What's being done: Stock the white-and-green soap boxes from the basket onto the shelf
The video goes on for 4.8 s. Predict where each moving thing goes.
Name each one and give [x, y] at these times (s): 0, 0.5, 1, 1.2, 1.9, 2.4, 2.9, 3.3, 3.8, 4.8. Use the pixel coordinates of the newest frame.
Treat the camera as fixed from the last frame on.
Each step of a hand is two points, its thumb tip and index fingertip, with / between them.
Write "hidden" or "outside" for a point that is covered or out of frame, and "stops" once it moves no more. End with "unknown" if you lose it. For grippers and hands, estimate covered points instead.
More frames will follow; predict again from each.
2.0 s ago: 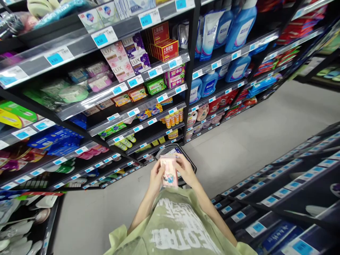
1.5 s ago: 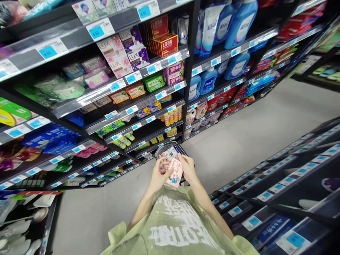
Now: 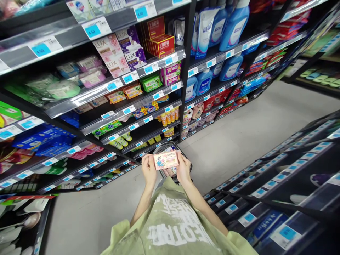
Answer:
left hand: [151, 156]/[155, 159] [148, 160]/[153, 164] [148, 162]/[153, 166] [148, 159]/[153, 163] [152, 156]/[158, 160] [151, 156]/[156, 161] [151, 156]/[156, 163] [151, 156]/[155, 164] [150, 156]/[154, 165] [163, 173]/[158, 161]
right hand: [178, 152]/[172, 151] [178, 153]/[171, 151] [180, 155]/[176, 164] [179, 156]/[180, 166] [180, 153]/[180, 164] [182, 154]/[180, 164] [182, 154]/[182, 165] [182, 154]/[177, 162] [182, 154]/[181, 164] [174, 159]/[173, 165]

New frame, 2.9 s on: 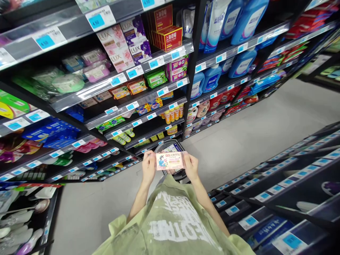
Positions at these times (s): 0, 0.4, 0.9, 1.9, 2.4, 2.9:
left hand: [153, 154]/[157, 161] [152, 153]/[157, 162] [152, 154]/[156, 162] [164, 171]/[159, 159] [165, 172]/[162, 157] [160, 168]/[159, 155]
right hand: [185, 153]/[184, 163] [184, 153]/[179, 160] [184, 153]/[183, 163] [176, 158]/[175, 164] [176, 158]/[175, 164] [170, 159]/[174, 154]

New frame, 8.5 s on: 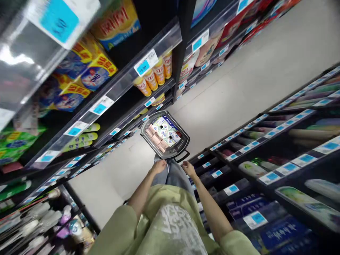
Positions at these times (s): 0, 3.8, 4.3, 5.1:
dark blue toothpaste box: [172, 124] [150, 170] [154, 192] outside
right hand: [183, 166]/[182, 163] [165, 189]/[167, 187] [161, 227]/[164, 223] outside

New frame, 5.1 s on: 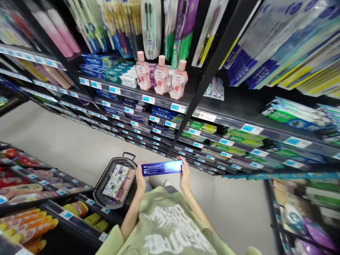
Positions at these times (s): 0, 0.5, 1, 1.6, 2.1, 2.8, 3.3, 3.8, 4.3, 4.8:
dark blue toothpaste box: [162, 168] [141, 168] [137, 168] [129, 172] [126, 175] [122, 172] [124, 174] stops
left hand: [140, 165]/[146, 164] [127, 166]/[129, 160] [118, 160]/[127, 162] [109, 166]/[118, 168] [106, 169]/[115, 167] [108, 170]/[110, 168] [105, 169]/[111, 168] [106, 169]/[112, 171] [106, 169]/[112, 171] [105, 171]/[110, 169]
right hand: [182, 165]/[179, 158] [159, 161]/[157, 161] [155, 165]/[152, 165] [146, 167]/[144, 167] [143, 172]/[142, 170] [139, 169]/[140, 171] [139, 170]/[141, 173] [140, 170]/[142, 174] [139, 169]/[141, 175] [139, 171]/[143, 166]

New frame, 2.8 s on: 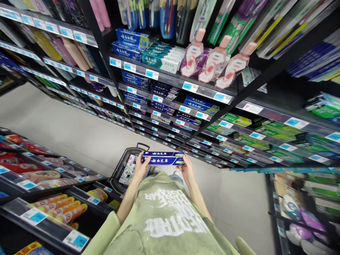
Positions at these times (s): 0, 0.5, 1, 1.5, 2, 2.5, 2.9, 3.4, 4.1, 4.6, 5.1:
right hand: [183, 156]/[180, 158] [182, 157]/[181, 160] [182, 157]/[181, 161] [182, 156]/[181, 162] [181, 158]/[180, 154] [176, 162]/[176, 161] [178, 159]/[176, 162] [179, 158]/[176, 162] [174, 165]/[180, 153] [181, 158]/[179, 160] [181, 157]/[178, 161]

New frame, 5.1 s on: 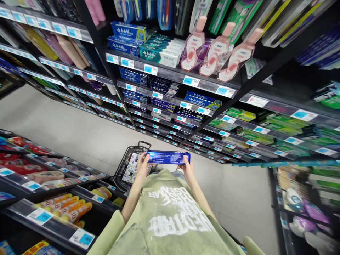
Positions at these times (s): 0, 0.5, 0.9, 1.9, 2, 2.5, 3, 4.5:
dark blue toothpaste box: [168, 158] [166, 156] [163, 158] [162, 164] [165, 162] [173, 161] [166, 159] [193, 115]
left hand: [149, 154]/[149, 153] [148, 154]/[149, 151] [144, 153]/[145, 149] [146, 157]/[144, 149] [150, 156]/[149, 148] [166, 160]/[161, 158] [164, 159]/[159, 159] [181, 119]/[178, 110]
right hand: [184, 155]/[181, 158] [185, 154]/[179, 156] [175, 162]/[179, 153] [173, 167]/[175, 158] [175, 166]/[177, 159] [182, 168]/[183, 160] [173, 169]/[172, 159] [197, 118]/[202, 119]

